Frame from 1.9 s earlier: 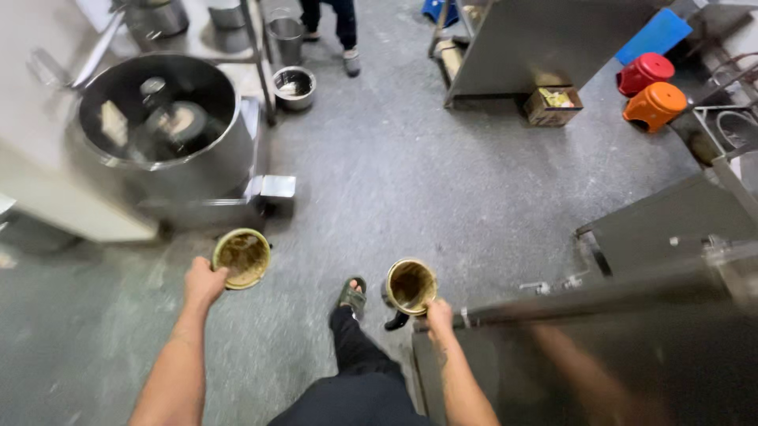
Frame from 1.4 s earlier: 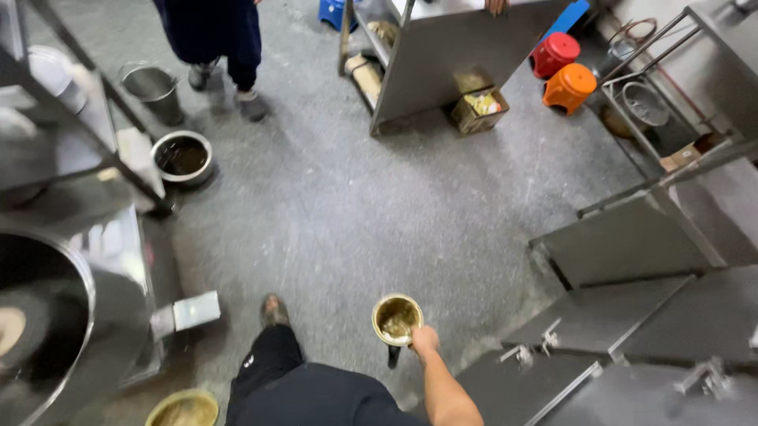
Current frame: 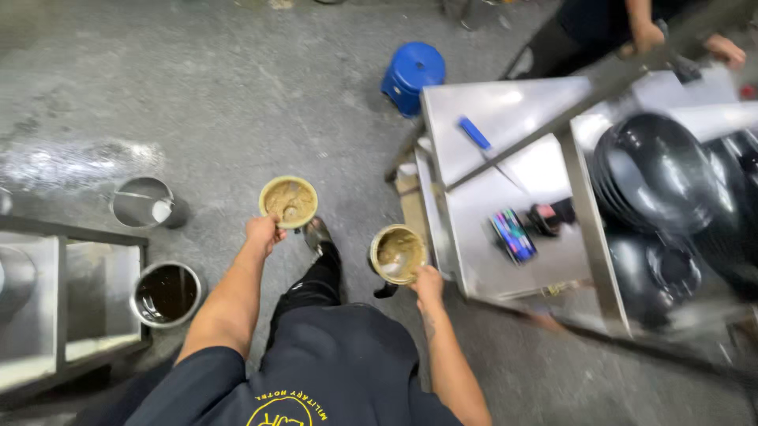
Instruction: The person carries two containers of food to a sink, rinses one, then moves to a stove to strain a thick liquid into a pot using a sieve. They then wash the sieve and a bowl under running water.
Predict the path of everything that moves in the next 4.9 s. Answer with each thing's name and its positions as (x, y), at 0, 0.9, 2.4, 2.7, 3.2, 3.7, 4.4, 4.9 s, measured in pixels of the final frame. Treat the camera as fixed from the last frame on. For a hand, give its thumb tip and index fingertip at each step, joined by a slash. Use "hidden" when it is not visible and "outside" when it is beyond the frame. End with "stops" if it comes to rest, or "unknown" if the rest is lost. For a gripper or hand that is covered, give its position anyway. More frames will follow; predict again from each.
steel mixer jar with black handle: (398, 254) (368, 80) outside outside outside outside outside outside
clear domed lid with yellow rim: (288, 202) (190, 120) outside outside outside outside outside outside
left hand: (279, 215)/(281, 218) (187, 123)/(189, 130) outside outside outside outside outside outside
right hand: (415, 265)/(411, 265) (378, 68)/(378, 70) outside outside outside outside outside outside

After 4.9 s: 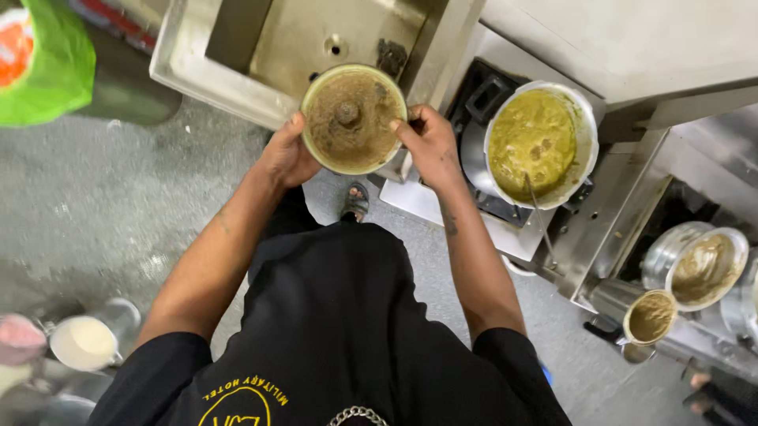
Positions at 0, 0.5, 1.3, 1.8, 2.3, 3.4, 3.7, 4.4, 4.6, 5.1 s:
clear domed lid with yellow rim: (353, 118) outside outside outside outside outside outside outside outside outside
left hand: (291, 115)/(341, 103) outside outside outside outside outside outside outside outside outside
right hand: (395, 122)/(401, 122) outside outside outside outside outside outside outside outside outside

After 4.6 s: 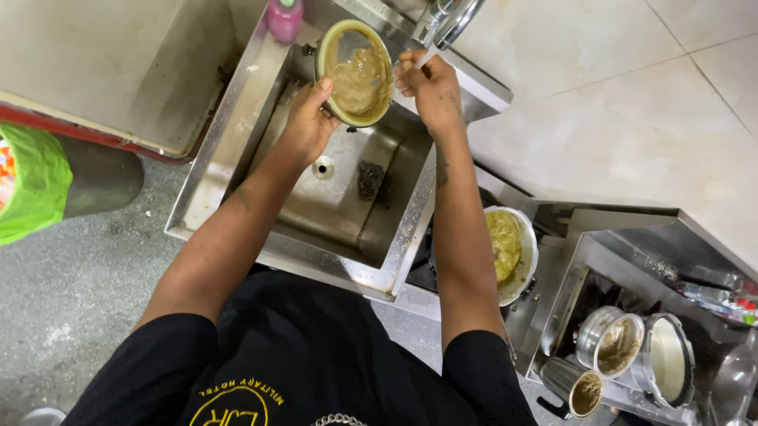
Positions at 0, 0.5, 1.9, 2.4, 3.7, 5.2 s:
clear domed lid with yellow rim: (355, 73) (381, 43) (387, 94) (419, 93) (285, 141) outside
left hand: (327, 82)/(342, 73) (347, 48)/(361, 31) (355, 106)/(369, 100) (374, 89)/(401, 91) (235, 158)/(275, 129) outside
right hand: (411, 67)/(404, 58) (423, 83)/(419, 74) (422, 125)/(414, 126) (445, 135)/(447, 134) (335, 178)/(333, 167) outside

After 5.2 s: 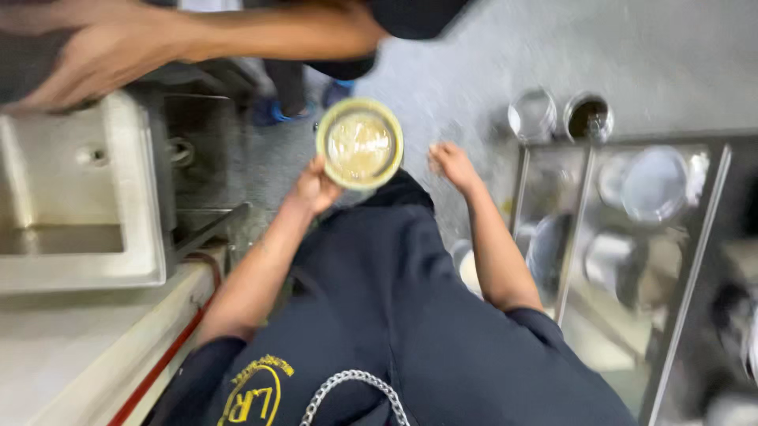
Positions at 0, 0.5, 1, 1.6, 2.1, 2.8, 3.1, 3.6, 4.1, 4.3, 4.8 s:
clear domed lid with yellow rim: (359, 144) (520, 20) outside outside outside outside outside outside outside outside outside
left hand: (319, 165)/(342, 157) (479, 32)/(499, 18) outside outside outside outside outside outside outside outside outside
right hand: (426, 163)/(426, 169) (579, 28)/(553, 30) outside outside outside outside outside outside outside outside outside

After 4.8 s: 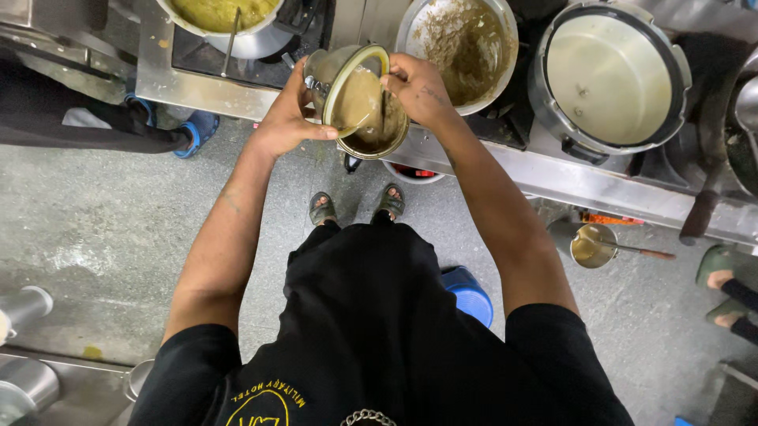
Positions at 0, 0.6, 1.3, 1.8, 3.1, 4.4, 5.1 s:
clear domed lid with yellow rim: (348, 91) (369, 104) (342, 96) (321, 88) (348, 79) (339, 84) outside
left hand: (336, 137)/(312, 52) (363, 158)/(331, 54) (344, 154)/(287, 74) (304, 105)/(310, 103) (325, 104)/(303, 72) (317, 114)/(285, 85) (329, 2)/(336, 6)
right hand: (383, 80)/(381, 68) (385, 83)/(388, 67) (371, 67)/(375, 52) (358, 100)/(357, 75) (374, 136)/(365, 126) (368, 137)/(358, 122) (392, 130)/(390, 106)

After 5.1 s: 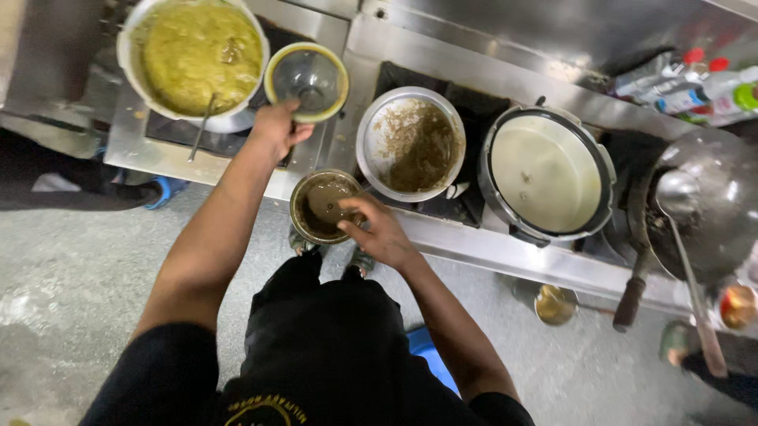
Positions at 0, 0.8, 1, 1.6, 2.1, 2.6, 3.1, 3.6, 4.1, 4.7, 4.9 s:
steel mixer jar with black handle: (327, 207) (327, 207) (327, 207) (327, 207) (317, 207) (343, 164) (355, 156) (368, 154) (391, 149) (399, 150) (406, 140)
clear domed lid with yellow rim: (306, 83) (365, 67) (366, 80) stops
left hand: (295, 98)/(302, 99) (355, 66)/(344, 66) (346, 81)/(330, 74) (317, 235)/(314, 235) (302, 233)/(303, 231) (325, 210)/(331, 222) (349, 182)/(346, 203) (399, 155)/(349, 173) (435, 156)/(390, 142) (435, 153)/(395, 132) (407, 152)/(379, 144)
right hand: (345, 224)/(345, 200) (364, 218)/(370, 210) (352, 208)/(360, 206) (339, 190)/(340, 182) (356, 235)/(357, 217) (446, 238)/(445, 227) (460, 179)/(456, 172) (438, 189)/(437, 178) (444, 194)/(448, 186) (451, 214)/(454, 197) (458, 218)/(472, 191)

